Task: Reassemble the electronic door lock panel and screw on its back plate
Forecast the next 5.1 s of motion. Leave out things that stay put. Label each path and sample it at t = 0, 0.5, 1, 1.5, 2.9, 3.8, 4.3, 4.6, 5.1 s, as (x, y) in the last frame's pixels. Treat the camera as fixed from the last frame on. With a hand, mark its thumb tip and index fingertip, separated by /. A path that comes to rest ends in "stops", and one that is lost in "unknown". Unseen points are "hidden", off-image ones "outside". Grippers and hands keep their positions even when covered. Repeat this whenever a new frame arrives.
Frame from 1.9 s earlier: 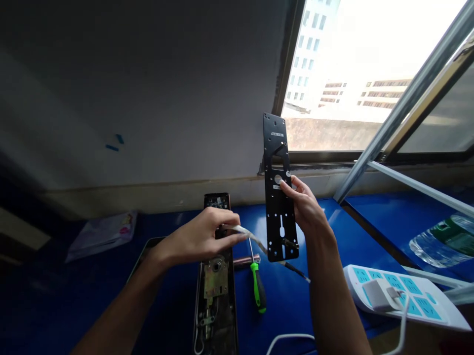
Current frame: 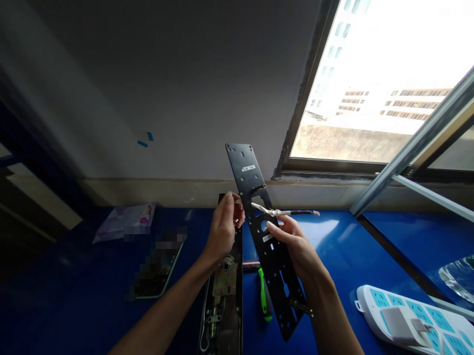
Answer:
black metal back plate: (265, 235) (236, 253) (226, 268) (229, 274) (227, 281) stops
white wrapped lock cable: (281, 212) (274, 250) (228, 290) (228, 290) (252, 301) (251, 290) stops
left hand: (231, 193)/(241, 207) (229, 216)/(230, 230) (224, 227)/(220, 236) (230, 232)/(224, 227) (224, 228)/(214, 212) (223, 226)/(216, 211) (225, 229)/(218, 215) stops
right hand: (266, 224)/(264, 219) (233, 243)/(232, 230) (222, 251)/(241, 261) (235, 264)/(250, 267) (231, 252)/(226, 251) (229, 244)/(228, 240) (240, 252)/(226, 223) (229, 233)/(225, 231) (227, 232)/(221, 235)

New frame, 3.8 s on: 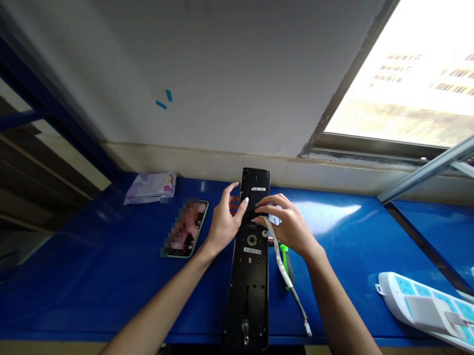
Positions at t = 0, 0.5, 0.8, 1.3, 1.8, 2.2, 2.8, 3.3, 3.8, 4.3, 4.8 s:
black metal back plate: (251, 248) (251, 249) (251, 249) (251, 249) (251, 249) (252, 250) (251, 249) (252, 249) (252, 249) (254, 239) (255, 233)
green and black screwdriver: (285, 257) (285, 257) (285, 257) (285, 257) (285, 257) (285, 257) (285, 257) (285, 257) (285, 257) (293, 235) (352, 214)
left hand: (248, 200)/(239, 185) (250, 203)/(240, 188) (248, 203)/(240, 188) (248, 204)/(242, 189) (248, 205)/(240, 188) (248, 205)/(241, 189) (248, 206)/(241, 189) (248, 206)/(241, 191) (253, 210)/(241, 192) (256, 204)/(243, 186) (274, 203)/(274, 184)
right hand: (255, 218)/(253, 214) (265, 227)/(252, 197) (255, 208)/(251, 205) (254, 206)/(246, 208) (255, 207)/(249, 207) (254, 207)/(249, 208) (251, 206)/(246, 207) (251, 206)/(248, 207) (278, 200)/(278, 200) (288, 238)/(287, 230) (341, 213)/(356, 204)

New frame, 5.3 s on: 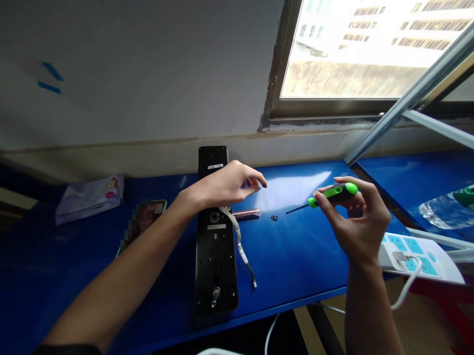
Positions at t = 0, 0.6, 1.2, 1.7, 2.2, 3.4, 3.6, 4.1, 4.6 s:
green and black screwdriver: (326, 198) (329, 196) (326, 194) (323, 190) (346, 169) (79, 149) (84, 154) (73, 147) (56, 149)
small black screw: hidden hidden hidden (276, 213) (277, 198) (179, 190) (180, 190) (145, 190) (140, 190)
left hand: (265, 196)/(271, 194) (267, 204)/(278, 208) (261, 212)/(277, 218) (272, 213)/(273, 216) (278, 202)/(271, 206) (204, 197)/(203, 183) (202, 198)/(202, 184) (200, 198)/(198, 180) (200, 196)/(198, 181)
right hand: (314, 195)/(333, 180) (312, 195)/(331, 181) (307, 195)/(323, 182) (307, 191)/(323, 179) (327, 170)/(357, 157) (164, 156)/(151, 121) (162, 160)/(149, 129) (158, 137)/(143, 117) (155, 137)/(125, 114)

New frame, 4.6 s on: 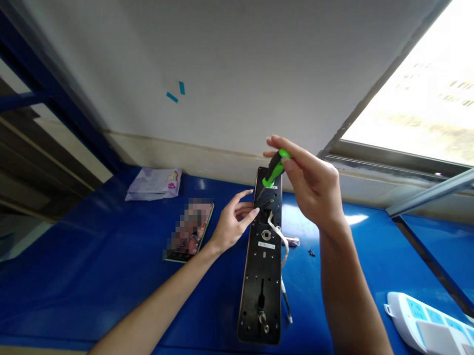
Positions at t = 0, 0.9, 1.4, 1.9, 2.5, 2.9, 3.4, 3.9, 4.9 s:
green and black screwdriver: (273, 176) (280, 176) (276, 171) (278, 174) (281, 173) (283, 180) (279, 179) (296, 175) (285, 181)
left hand: (260, 210)/(254, 193) (260, 212)/(252, 194) (260, 212)/(253, 195) (259, 212)/(253, 197) (260, 213)/(252, 199) (259, 213)/(252, 200) (259, 213)/(251, 199) (257, 212)/(253, 196) (257, 208)/(258, 203)
right hand: (280, 163)/(268, 142) (282, 164)/(281, 145) (286, 164)/(274, 136) (276, 167)/(275, 147) (284, 159)/(283, 143) (278, 171)/(268, 157) (277, 177)/(259, 157) (300, 176)/(287, 153) (289, 183)/(275, 165)

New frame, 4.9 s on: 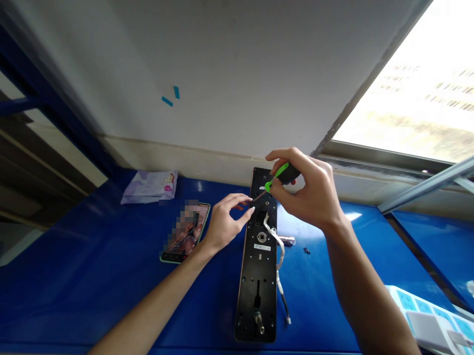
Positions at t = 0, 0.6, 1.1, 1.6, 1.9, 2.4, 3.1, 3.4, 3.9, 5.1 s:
green and black screwdriver: (276, 180) (275, 181) (271, 181) (270, 181) (268, 184) (271, 184) (273, 184) (272, 184) (271, 185) (264, 183)
right hand: (280, 182)/(266, 165) (279, 184)/(264, 167) (278, 185)/(260, 167) (275, 185)/(258, 167) (267, 183)/(249, 168) (268, 182)/(255, 163) (278, 185)/(262, 167) (279, 184)/(263, 168) (267, 180)/(258, 172) (263, 184)/(246, 165)

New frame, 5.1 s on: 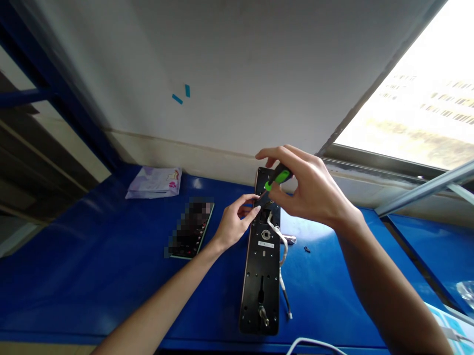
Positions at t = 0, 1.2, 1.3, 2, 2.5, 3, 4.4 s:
green and black screwdriver: (273, 181) (291, 183) (290, 183) (289, 187) (290, 189) (288, 193) (302, 193)
left hand: (261, 209)/(260, 200) (257, 207)/(261, 203) (255, 208)/(261, 203) (252, 202)/(256, 201) (249, 200)/(256, 202) (249, 201)/(255, 203) (258, 200)/(258, 205)
right hand: (272, 182)/(257, 163) (297, 185)/(281, 166) (296, 185)/(279, 167) (290, 188)/(276, 173) (283, 190)/(275, 183) (284, 193)/(274, 182) (305, 196)/(294, 182)

